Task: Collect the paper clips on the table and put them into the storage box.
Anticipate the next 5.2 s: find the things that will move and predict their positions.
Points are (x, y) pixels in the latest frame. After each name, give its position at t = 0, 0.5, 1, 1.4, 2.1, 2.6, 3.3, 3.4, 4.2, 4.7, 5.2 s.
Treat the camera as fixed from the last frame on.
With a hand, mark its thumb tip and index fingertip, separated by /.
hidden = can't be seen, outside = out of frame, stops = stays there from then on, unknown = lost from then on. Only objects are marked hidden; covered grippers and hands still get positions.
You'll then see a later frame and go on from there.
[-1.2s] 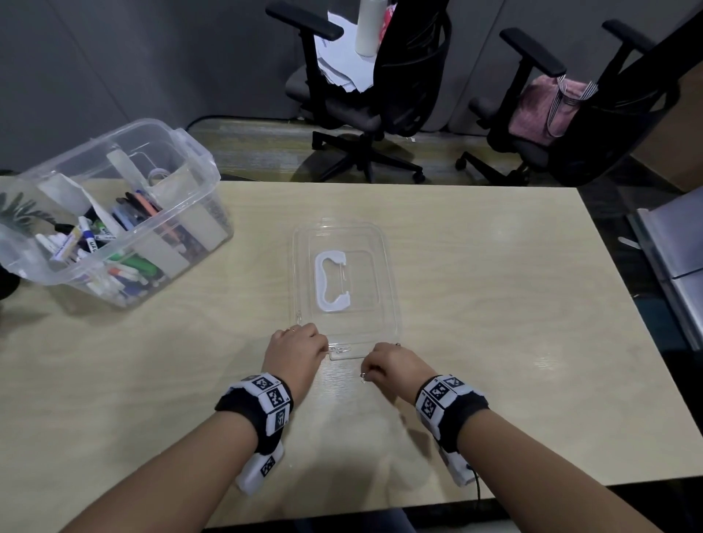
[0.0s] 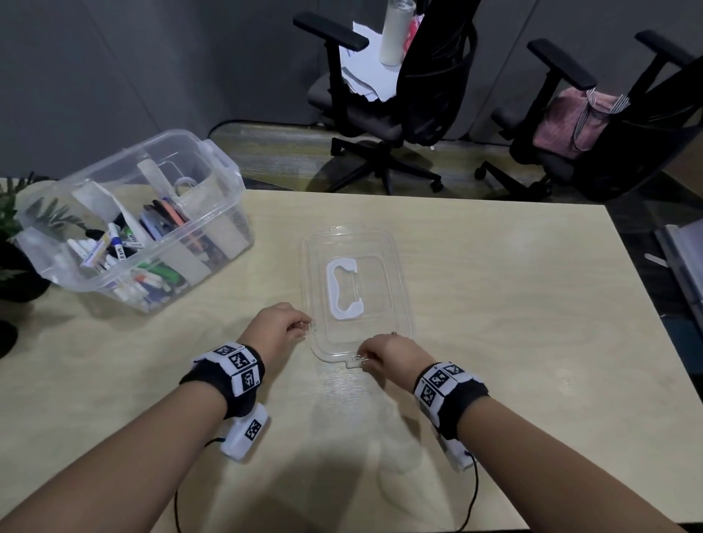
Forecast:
clear plastic storage box with stationery: (141, 223) (141, 223) (141, 223) (141, 223) (141, 223) (141, 223) (141, 223) (141, 223) (205, 214) (210, 218) (210, 218)
clear box lid with white handle: (358, 295) (356, 294) (352, 297) (351, 299) (350, 301) (349, 309) (349, 309) (349, 309) (349, 309) (360, 306) (403, 308)
small bunch of metal paper clips: (308, 326) (309, 331) (311, 339) (312, 346) hidden hidden (213, 203) (208, 208) (276, 243) stops
small bunch of metal paper clips: (359, 360) hidden hidden hidden hidden hidden (231, 189) (215, 183) hidden hidden hidden
left hand: (303, 330)/(309, 320) (304, 330)/(312, 325) (306, 337)/(312, 336) (307, 342)/(310, 340) (312, 343)/(315, 341) (299, 292)/(299, 290) (209, 197)/(209, 204) (212, 201)/(209, 203) (255, 254)/(264, 236) (357, 315)/(325, 304) (381, 275)/(345, 276)
right hand: (364, 359)/(360, 351) (365, 361)/(362, 365) (364, 362)/(366, 366) (366, 362)/(367, 366) (374, 349)/(372, 352) (365, 301)/(367, 303) (233, 186)/(238, 188) (218, 177)/(223, 180) (285, 262)/(286, 237) (381, 317)/(410, 291) (428, 300)/(454, 255)

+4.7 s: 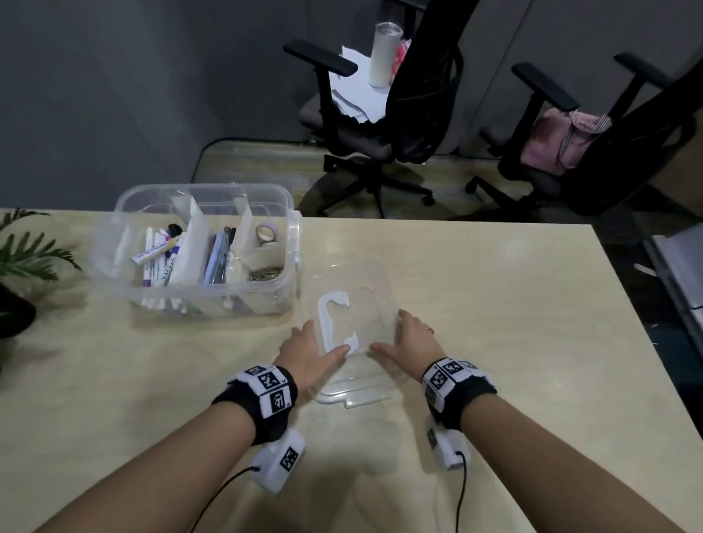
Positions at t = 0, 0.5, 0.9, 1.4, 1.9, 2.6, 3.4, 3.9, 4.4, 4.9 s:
clear plastic storage box with stationery: (204, 253) (204, 253) (204, 253) (204, 253) (204, 253) (204, 253) (335, 294) (351, 296) (357, 294) (360, 293)
clear box lid with white handle: (351, 332) (394, 335) (348, 232) (261, 207) (226, 175) (227, 238) (355, 274) stops
left hand: (347, 346)/(315, 333) (369, 308)/(335, 306) (272, 148)/(267, 178) (63, 123)/(138, 174) outside/(101, 127) (132, 209)/(124, 188) (279, 251)/(259, 251) (285, 254)/(257, 253) (278, 250)/(262, 245) (279, 248)/(263, 247)
right hand: (371, 345)/(401, 317) (418, 330)/(443, 283) (394, 253)/(417, 189) (343, 129)/(345, 181) (271, 177)/(309, 198) (249, 245)/(308, 220) (392, 290)/(433, 251) (399, 288)/(432, 279) (404, 286)/(446, 276) (423, 266)/(450, 252)

